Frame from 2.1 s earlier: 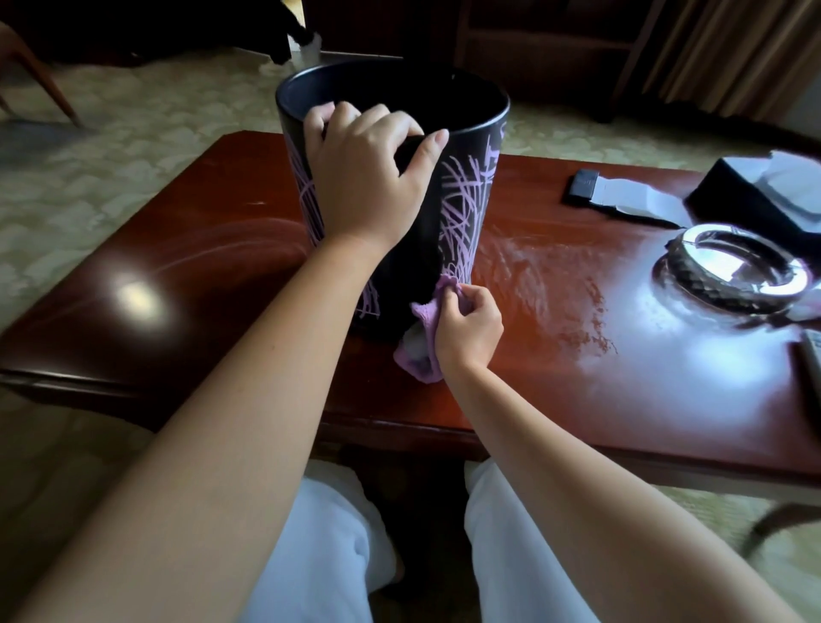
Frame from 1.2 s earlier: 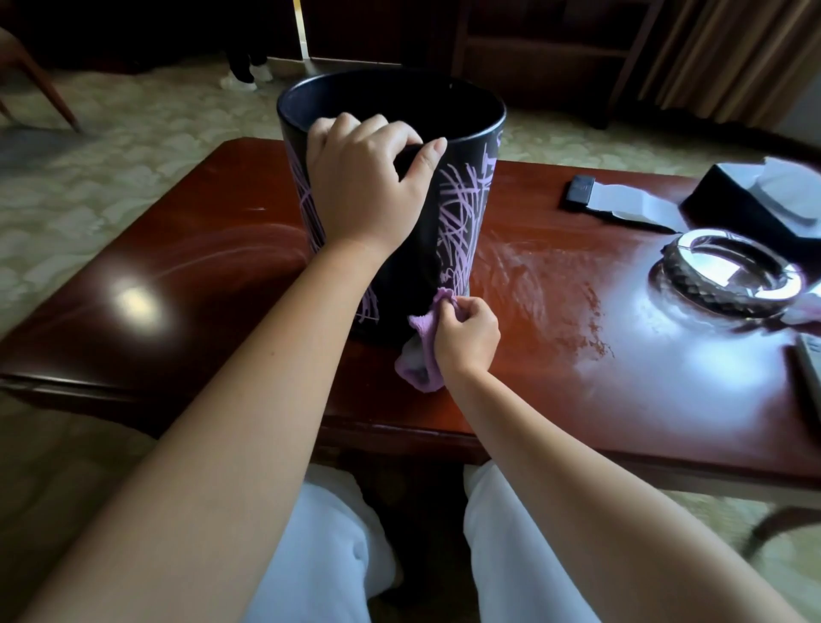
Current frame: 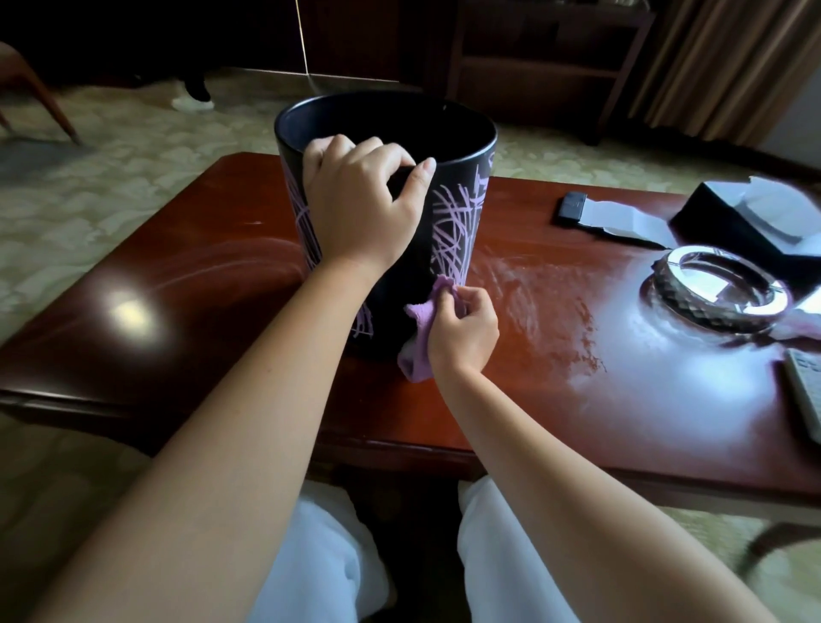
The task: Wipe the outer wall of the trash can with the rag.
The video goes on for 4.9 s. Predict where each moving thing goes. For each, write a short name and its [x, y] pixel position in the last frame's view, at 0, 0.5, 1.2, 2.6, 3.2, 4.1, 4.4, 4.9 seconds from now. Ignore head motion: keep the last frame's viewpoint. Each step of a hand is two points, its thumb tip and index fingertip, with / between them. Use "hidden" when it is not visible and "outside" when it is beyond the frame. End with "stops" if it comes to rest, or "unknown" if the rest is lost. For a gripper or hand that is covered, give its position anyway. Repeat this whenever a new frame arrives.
purple rag: [423, 331] [418, 327] [423, 312] [428, 279] [431, 251] [415, 318] [421, 304] [419, 364]
left hand: [428, 145]/[408, 169] [422, 143]/[405, 171] [401, 143]/[397, 185] [404, 143]/[395, 189] [403, 144]/[395, 183] [406, 131]/[392, 191] [423, 144]/[401, 186] [422, 148]/[399, 185]
right hand: [449, 283]/[447, 293] [442, 278]/[441, 290] [447, 259]/[443, 270] [448, 229]/[447, 241] [451, 200]/[450, 211] [435, 262]/[433, 277] [449, 253]/[446, 263] [448, 325]/[444, 326]

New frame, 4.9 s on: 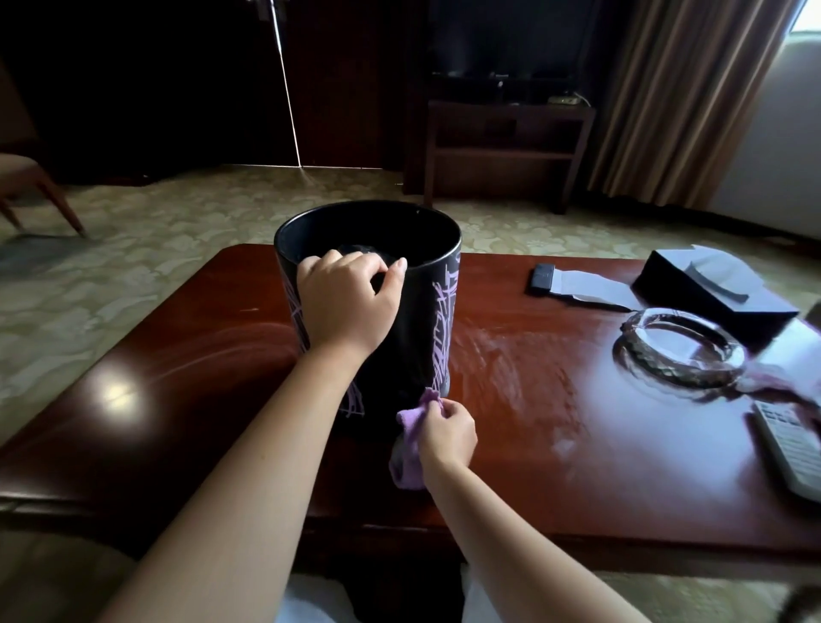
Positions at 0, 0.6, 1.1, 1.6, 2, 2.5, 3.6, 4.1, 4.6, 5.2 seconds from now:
black trash can with purple scribbles: [371, 317] [371, 315] [393, 314] [395, 317] [404, 318] stops
purple rag: [410, 441] [411, 446] [413, 452] [421, 453] [423, 456] [420, 449] [427, 450] [432, 439] stops
left hand: [399, 257]/[382, 285] [416, 264]/[413, 277] [428, 256]/[418, 277] [425, 259]/[418, 281] stops
right hand: [436, 401]/[432, 401] [429, 405]/[421, 417] [433, 410]/[426, 411] [438, 414]/[433, 414] [440, 419]/[436, 418] [450, 407]/[447, 409] [441, 407]/[439, 407] [456, 395]/[452, 391] [453, 388]/[450, 384] [447, 391]/[444, 387]

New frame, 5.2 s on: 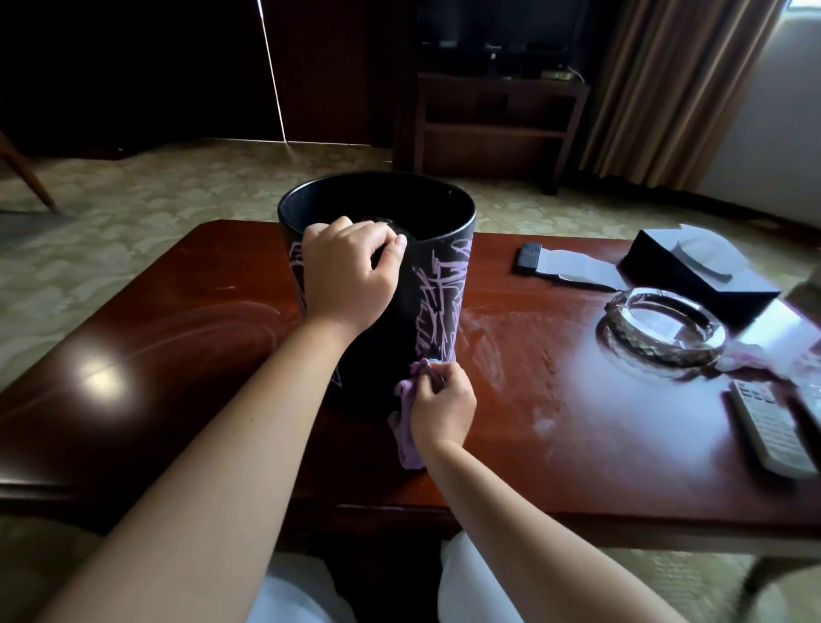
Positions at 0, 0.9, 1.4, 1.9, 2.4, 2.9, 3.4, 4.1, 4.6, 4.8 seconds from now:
purple rag: [407, 415] [414, 361] [412, 355] [412, 302] [405, 308] [411, 317] [420, 297] [398, 370] [417, 355] [413, 392]
left hand: [396, 232]/[388, 259] [388, 228]/[379, 264] [383, 226]/[390, 245] [377, 218]/[388, 242] [376, 212]/[385, 246] [381, 215]/[381, 247] [392, 215]/[377, 247] [389, 214]/[377, 246] [402, 224]/[385, 244] [400, 224]/[385, 244]
right hand: [425, 370]/[423, 366] [429, 343]/[425, 340] [427, 331]/[423, 329] [433, 276]/[426, 279] [421, 279]/[415, 288] [430, 283]/[424, 286] [442, 263]/[435, 267] [415, 329]/[410, 334] [436, 325]/[431, 322] [430, 355]/[426, 357]

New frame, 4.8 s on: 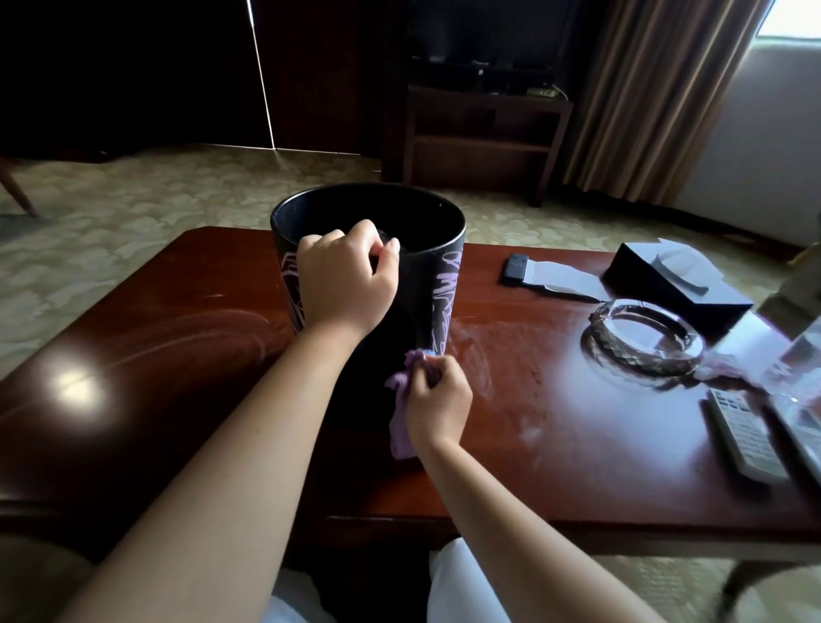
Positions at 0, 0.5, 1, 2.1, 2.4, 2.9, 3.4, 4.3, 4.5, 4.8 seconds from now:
black trash can with purple scribbles: [369, 306] [371, 306] [371, 307] [395, 305] stops
purple rag: [403, 402] [397, 433] [409, 416] [406, 437] [410, 448] [417, 443] [421, 439] [412, 434] [411, 423] [410, 420]
left hand: [393, 237]/[378, 256] [395, 239]/[377, 260] [410, 244]/[406, 267] stops
right hand: [421, 365]/[416, 367] [418, 391]/[411, 395] [390, 403]/[406, 387] [445, 404]/[441, 401] [435, 407]/[433, 404] [444, 400]/[442, 402] [450, 399]/[446, 402] [441, 398]/[443, 396] [444, 372]/[444, 378] [445, 376]/[443, 376]

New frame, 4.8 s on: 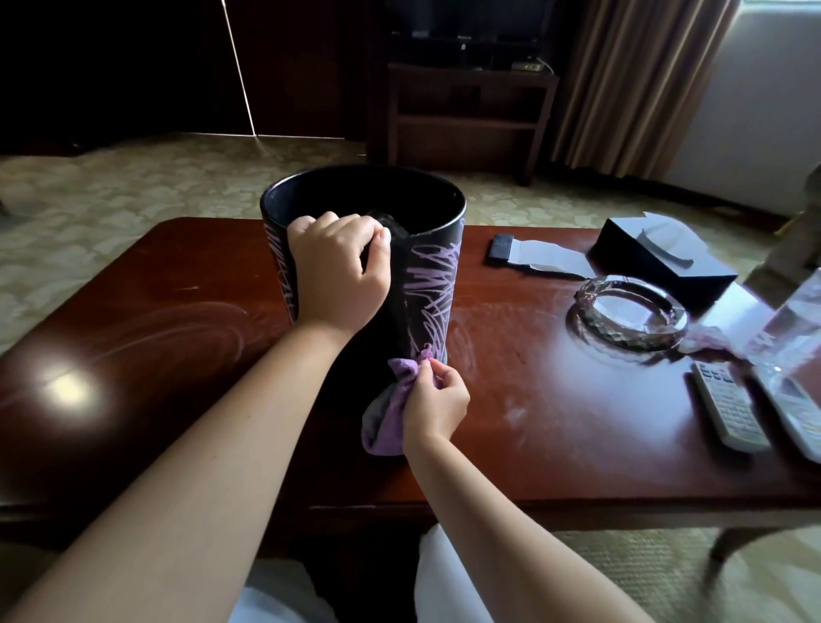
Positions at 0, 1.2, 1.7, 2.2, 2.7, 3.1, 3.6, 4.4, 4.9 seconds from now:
purple rag: [391, 406] [378, 374] [387, 384] [393, 322] [392, 299] [385, 295] [402, 294] [391, 368] [396, 378]
left hand: [377, 226]/[375, 253] [373, 226]/[373, 256] [375, 224]/[378, 254] [377, 224]/[376, 253] [376, 225]/[378, 252] [344, 200]/[361, 214] [349, 201]/[357, 227] [380, 220]/[361, 258] [377, 217]/[359, 260]
right hand: [426, 360]/[424, 361] [409, 323]/[406, 323] [407, 334]/[406, 337] [420, 274]/[416, 282] [423, 247]/[419, 255] [407, 249]/[399, 251] [419, 235]/[405, 235] [430, 303]/[428, 305] [427, 329]/[423, 327]

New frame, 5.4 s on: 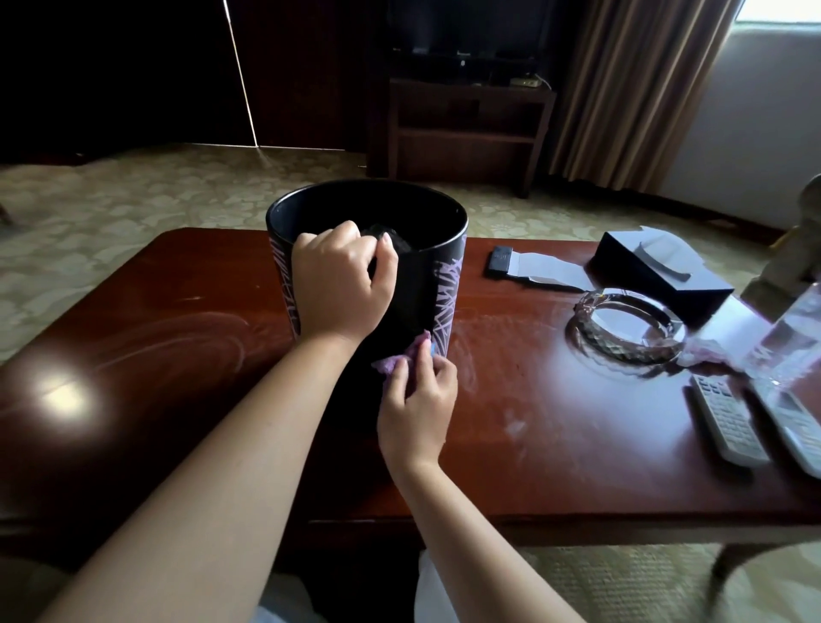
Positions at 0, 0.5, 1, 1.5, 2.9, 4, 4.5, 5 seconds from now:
black trash can with purple scribbles: [368, 303] [370, 303] [367, 303] [362, 303] [371, 302] [390, 305] stops
purple rag: [400, 366] [408, 412] [408, 432] [409, 431] [406, 437] [417, 443] [412, 447] [416, 451]
right hand: [402, 356]/[421, 337] [401, 407]/[433, 376] [422, 404]/[419, 397] [418, 398]/[424, 389] [422, 400]/[428, 390] [454, 402]/[453, 402] [449, 403]/[446, 403] [442, 398]/[444, 402]

